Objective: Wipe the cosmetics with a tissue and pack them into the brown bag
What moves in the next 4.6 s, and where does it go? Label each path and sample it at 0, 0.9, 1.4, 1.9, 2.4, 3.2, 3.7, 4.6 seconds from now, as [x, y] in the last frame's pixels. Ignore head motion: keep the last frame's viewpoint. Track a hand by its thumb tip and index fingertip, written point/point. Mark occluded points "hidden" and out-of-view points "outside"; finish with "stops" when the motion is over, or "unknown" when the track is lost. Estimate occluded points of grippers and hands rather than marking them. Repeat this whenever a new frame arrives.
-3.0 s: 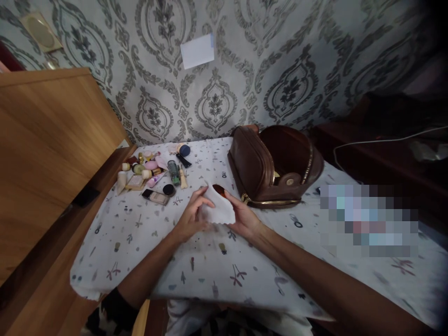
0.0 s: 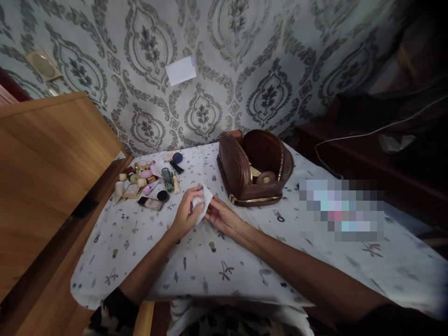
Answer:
white tissue: [204, 200] [192, 201] [191, 202] [193, 200] [191, 192] [193, 197] [190, 203] [191, 208]
left hand: [203, 203]/[204, 195] [190, 196]/[182, 179] [186, 193]/[190, 187] [204, 205]/[198, 192] [192, 199]/[196, 188] [192, 197]/[197, 196] [197, 202]/[195, 193] [198, 201]/[193, 213]
right hand: [206, 197]/[207, 195] [206, 196]/[203, 195] [207, 194]/[205, 192] [201, 201]/[198, 203] [203, 197]/[199, 199] [197, 208]/[196, 207] [200, 200]/[194, 205] [200, 208]/[203, 188]

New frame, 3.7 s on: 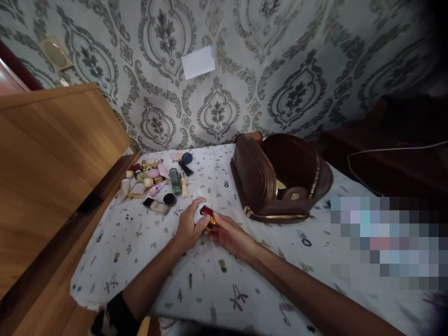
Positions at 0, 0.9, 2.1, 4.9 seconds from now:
red jar with gold lid: [208, 216] [220, 209] [320, 149] [293, 185]
white tissue: [200, 213] [201, 219] [283, 226] [289, 221]
left hand: [208, 214]/[206, 201] [209, 211]/[202, 224] [283, 220]/[287, 190] [288, 228]/[298, 197]
right hand: [213, 213]/[205, 216] [211, 220]/[216, 198] [314, 158]/[314, 139] [305, 195]/[305, 201]

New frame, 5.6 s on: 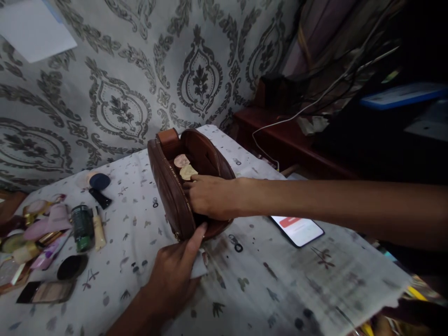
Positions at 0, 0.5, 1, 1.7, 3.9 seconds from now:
white tissue: [199, 265] [198, 266] [199, 265] [199, 266] [136, 272]
left hand: [200, 257]/[205, 223] [200, 260]/[203, 224] [198, 260]/[202, 221] [199, 259]/[203, 223] [137, 277]/[142, 262]
right hand: [199, 214]/[199, 210] [192, 216]/[194, 212] [214, 188]/[221, 197] [216, 205]/[223, 213] outside

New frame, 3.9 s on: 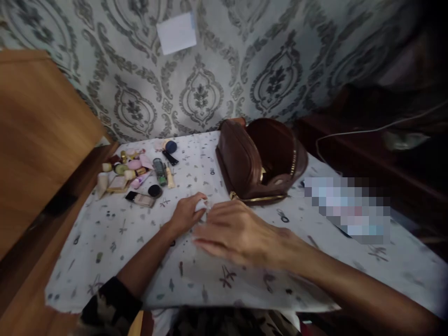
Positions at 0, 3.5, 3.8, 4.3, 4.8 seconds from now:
white tissue: [202, 206] [66, 170] [135, 164] [140, 168] [122, 159]
left hand: [202, 209]/[206, 202] [92, 161]/[97, 153] [136, 167]/[136, 158] [144, 170]/[147, 168] [127, 162]/[127, 156]
right hand: [192, 233]/[195, 236] [186, 188]/[175, 177] [179, 205]/[172, 203] [182, 208]/[175, 210] [182, 209]/[176, 211]

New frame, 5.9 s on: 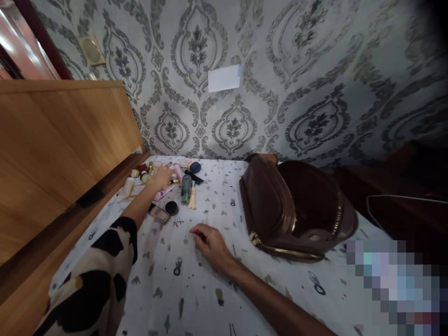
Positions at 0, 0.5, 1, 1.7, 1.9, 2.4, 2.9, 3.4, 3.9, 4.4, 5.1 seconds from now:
white tissue: hidden hidden [175, 179] [175, 182] [175, 183] [140, 190] [138, 185] [137, 179] [135, 174] [148, 178] [166, 183]
left hand: [172, 176]/[173, 174] [178, 177]/[176, 172] [174, 179]/[178, 176] [192, 190]/[183, 182] [178, 182]/[175, 181] [137, 192]/[141, 186] [145, 179]/[142, 175] [147, 186]/[148, 177] [140, 175]/[141, 174] [161, 180]/[162, 174] [167, 186]/[170, 182]

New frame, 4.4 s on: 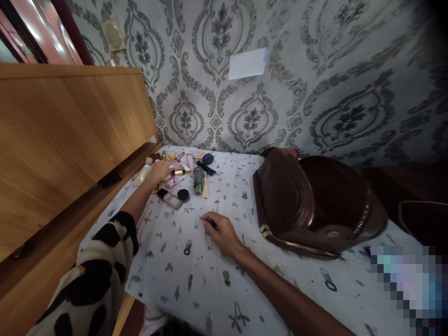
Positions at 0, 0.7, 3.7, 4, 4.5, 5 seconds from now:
white tissue: [162, 165] [179, 172] [134, 174] [154, 183] stops
left hand: [174, 168]/[175, 162] [180, 175]/[183, 171] [139, 172]/[142, 171] [156, 182]/[158, 176] [162, 183]/[158, 178] [163, 181]/[159, 177]

